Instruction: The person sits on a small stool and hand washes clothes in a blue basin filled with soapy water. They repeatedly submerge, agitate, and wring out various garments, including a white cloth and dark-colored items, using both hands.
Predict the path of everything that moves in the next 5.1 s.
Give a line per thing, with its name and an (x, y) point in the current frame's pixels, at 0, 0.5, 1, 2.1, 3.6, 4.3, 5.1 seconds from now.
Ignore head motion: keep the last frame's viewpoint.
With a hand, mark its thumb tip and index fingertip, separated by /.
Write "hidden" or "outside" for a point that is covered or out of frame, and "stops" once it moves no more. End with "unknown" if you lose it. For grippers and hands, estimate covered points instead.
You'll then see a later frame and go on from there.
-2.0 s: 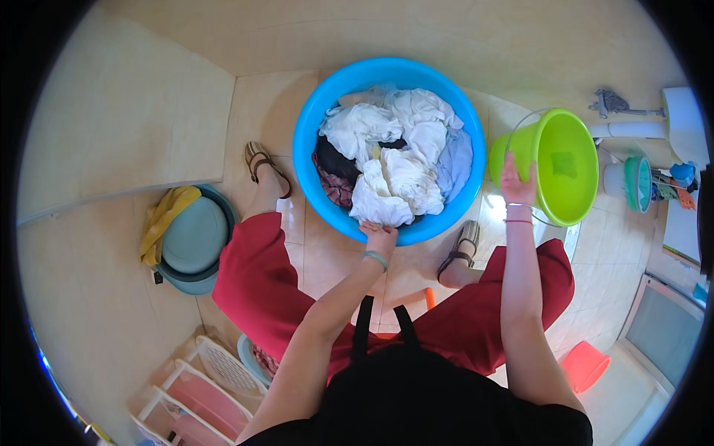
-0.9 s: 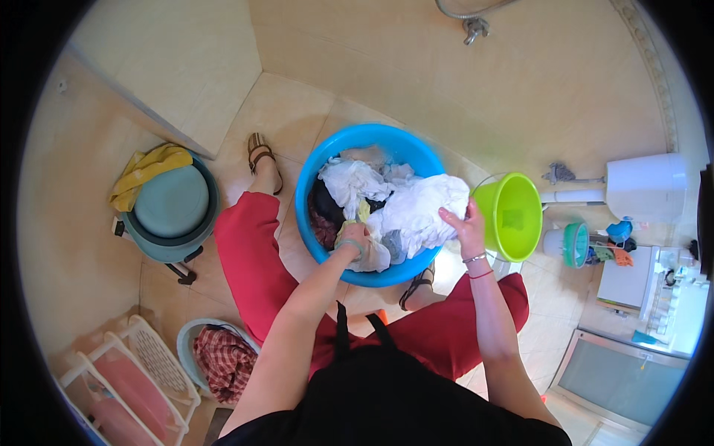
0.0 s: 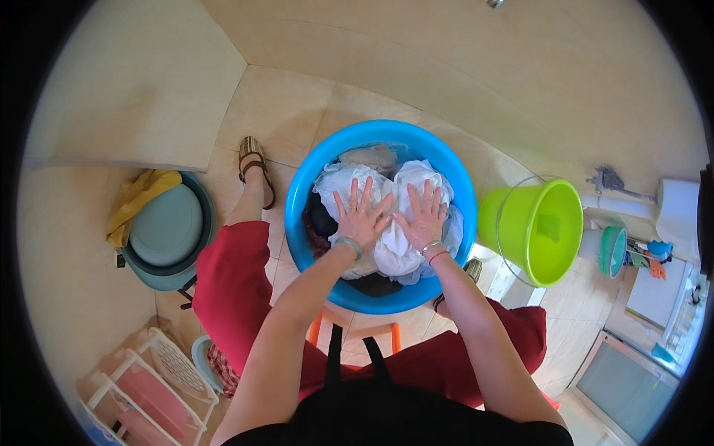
white garment: (404, 223) (385, 236) (380, 234) (404, 251) (385, 244) (381, 256) (351, 268)
black garment: (321, 214) (321, 214) (321, 214) (321, 214) (321, 214) (319, 204) (397, 208)
beige garment: (369, 158) (380, 165) hidden (376, 201) (385, 179) (376, 192) (422, 223)
left hand: (388, 219)/(391, 197) (379, 200)/(381, 181) (374, 179)/(371, 169) (388, 272)/(383, 259) (375, 206)/(379, 187) (370, 206)/(360, 180) (435, 253)/(419, 210)
right hand: (396, 215)/(411, 186) (377, 208)/(380, 184) (384, 186)/(387, 176) (388, 295)/(391, 280) (407, 207)/(412, 190) (396, 209)/(409, 194) (461, 247)/(476, 233)

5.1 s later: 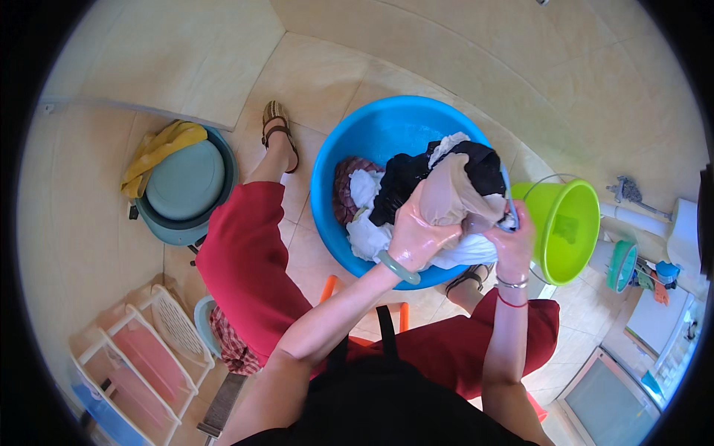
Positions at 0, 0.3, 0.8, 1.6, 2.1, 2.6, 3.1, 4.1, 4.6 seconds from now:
white garment: (374, 232) (370, 234) (431, 216) (399, 220) (398, 230) (391, 231) (402, 220) (433, 246) (470, 271)
black garment: (430, 173) (450, 185) (398, 184) (377, 173) (368, 163) hidden hidden (388, 179) (388, 179)
light blue garment: hidden hidden (467, 220) (459, 195) (462, 197) (465, 192) (465, 192) (463, 205) (463, 205)
beige garment: (452, 192) (446, 217) (350, 204) (356, 162) stops
left hand: (460, 225)/(448, 181) (449, 249)/(433, 203) (406, 231)/(417, 201) (405, 212)/(401, 200) (415, 183)/(407, 177) (393, 170)/(394, 166) (426, 151)/(417, 143) (386, 222)/(380, 225) (409, 240)/(406, 249)
right hand: (485, 225)/(500, 213) (476, 251)/(491, 240) (388, 261)/(396, 236) (407, 215)/(415, 202) (414, 198)/(417, 201) (423, 193)/(423, 180) (420, 182)/(421, 164) (492, 240)/(486, 263) (554, 269)/(536, 296)

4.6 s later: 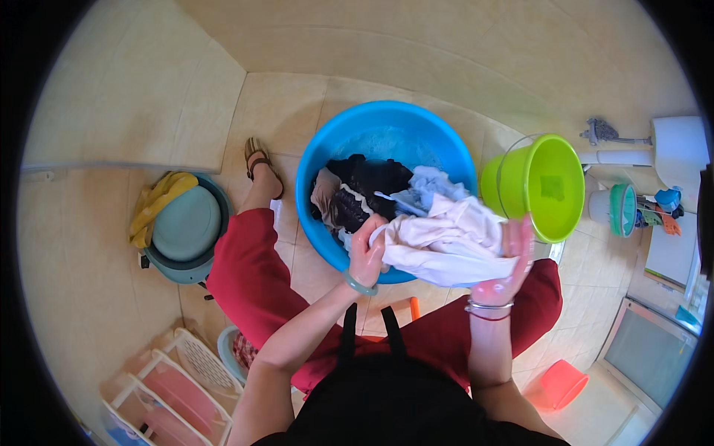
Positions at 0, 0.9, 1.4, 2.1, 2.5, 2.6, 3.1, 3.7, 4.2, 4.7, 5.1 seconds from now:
white garment: (444, 243) (364, 236) (365, 223) (386, 228) (383, 249) (385, 251) (391, 163) (443, 166) (407, 181) (392, 187) (390, 194)
black garment: (368, 184) (368, 184) (368, 184) (381, 183) (376, 199) (381, 200) (398, 208) (425, 229) (382, 220) (348, 229) (352, 232)
light blue garment: (430, 187) (427, 189) (424, 202) (429, 222) (429, 223) (430, 222) (442, 210) (484, 253) (437, 193) (431, 205) (435, 203)
beige garment: (326, 194) (326, 194) (326, 194) (338, 208) (335, 225) (340, 223) (341, 221) (343, 216) (357, 235) (369, 251) (377, 261)
red plaid garment: hidden hidden hidden hidden hidden hidden (338, 176) (367, 164) (380, 145) stops
left hand: (384, 229)/(384, 238) (411, 246)/(410, 231) (421, 213)/(416, 203) (350, 152)/(340, 160) (359, 169)/(357, 178) (361, 171)/(359, 178) (381, 171)/(378, 170) (407, 176)/(404, 172) (378, 175)/(375, 175) (378, 204)/(373, 185) (375, 226)/(374, 216)
right hand: (525, 221)/(515, 251) (412, 222)/(417, 208) (420, 211)/(424, 204) (409, 149)/(414, 152) (403, 174)/(399, 176) (403, 175)/(397, 176) (436, 184)/(433, 171) (481, 219)/(489, 200) (421, 231)/(425, 214) (381, 239)/(385, 214) (397, 235)/(397, 214)

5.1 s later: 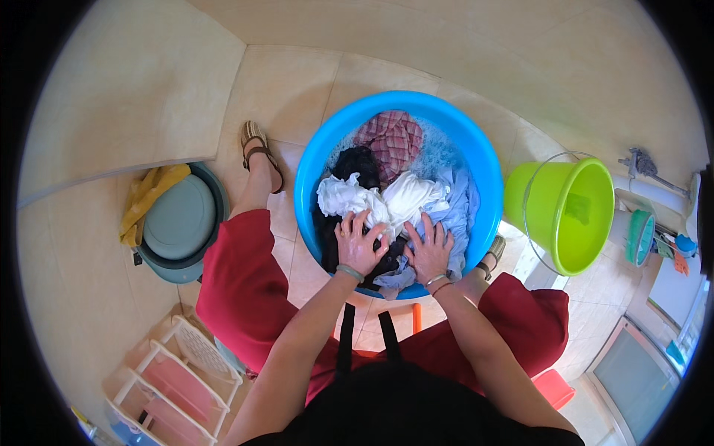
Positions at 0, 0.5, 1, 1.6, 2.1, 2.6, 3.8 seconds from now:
white garment: (402, 201) (407, 191) (404, 193) (404, 200) (404, 200) (395, 204) (402, 216)
black garment: (355, 245) (366, 231) (368, 248) (351, 233) (345, 226) (354, 239) (354, 239)
light blue garment: (452, 217) (455, 217) (445, 226) (452, 229) (448, 221) (430, 256) (430, 256)
red plaid garment: (389, 140) (389, 140) (389, 140) (389, 140) (389, 140) (415, 133) hidden
left hand: (382, 237)/(382, 227) (375, 193)/(375, 192) (359, 216)/(367, 196) (373, 267)/(366, 212) (350, 248)/(363, 222) (372, 186)/(369, 180) (366, 175)/(359, 170)
right hand: (406, 246)/(408, 223) (405, 222)/(412, 214) (428, 211)/(437, 208) (407, 271)/(421, 247) (402, 255)/(411, 236) (389, 170)/(383, 147) (411, 187)/(416, 192)

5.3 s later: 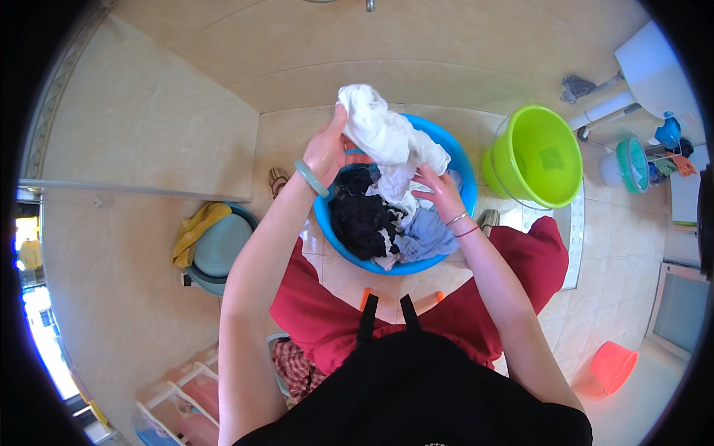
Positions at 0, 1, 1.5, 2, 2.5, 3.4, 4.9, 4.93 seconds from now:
white garment: (387, 136) (410, 152) (408, 159) (438, 144) (434, 164) (400, 178) (410, 173) (403, 173)
left hand: (339, 103)/(365, 115) (309, 130)/(337, 135) (376, 118)/(408, 128) (398, 181)/(392, 174) (380, 149)/(368, 165) (375, 150)/(383, 161) (384, 165)/(394, 166) (376, 163)/(384, 164)
right hand: (421, 170)/(417, 162) (521, 134)/(514, 137) (442, 157)/(432, 163) (482, 85)/(472, 86) (480, 130)/(501, 136) (419, 174)/(423, 161) (375, 178)/(383, 180) (362, 187)/(370, 187)

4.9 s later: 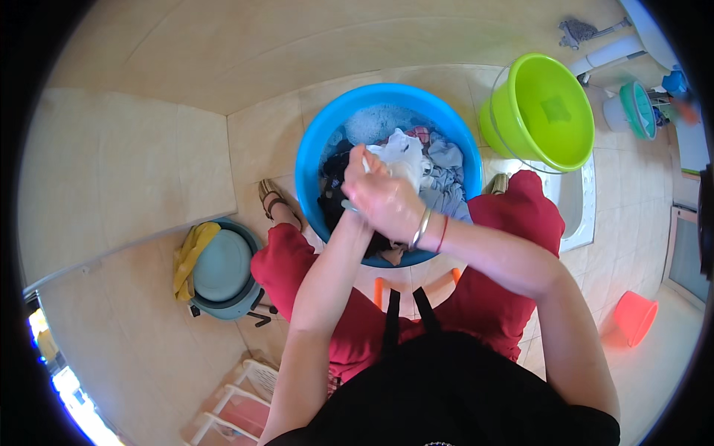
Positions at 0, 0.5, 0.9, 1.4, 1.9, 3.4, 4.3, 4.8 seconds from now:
white garment: (399, 156) (401, 154) (403, 173) (389, 175) (373, 171) (408, 172) (371, 195) (421, 165)
left hand: (365, 152)/(375, 153) (360, 155)/(369, 158) (379, 145)/(381, 146) (365, 162)/(364, 152) (323, 125)/(344, 142) (357, 167)/(365, 172) (328, 169)/(329, 192) (326, 154)/(356, 138)
right hand: (353, 187)/(363, 184) (351, 191)/(363, 185) (407, 155)/(406, 153) (409, 151)/(404, 140) (389, 163)/(380, 128) (342, 208)/(353, 205) (396, 196)/(397, 173) (367, 187)/(367, 161)

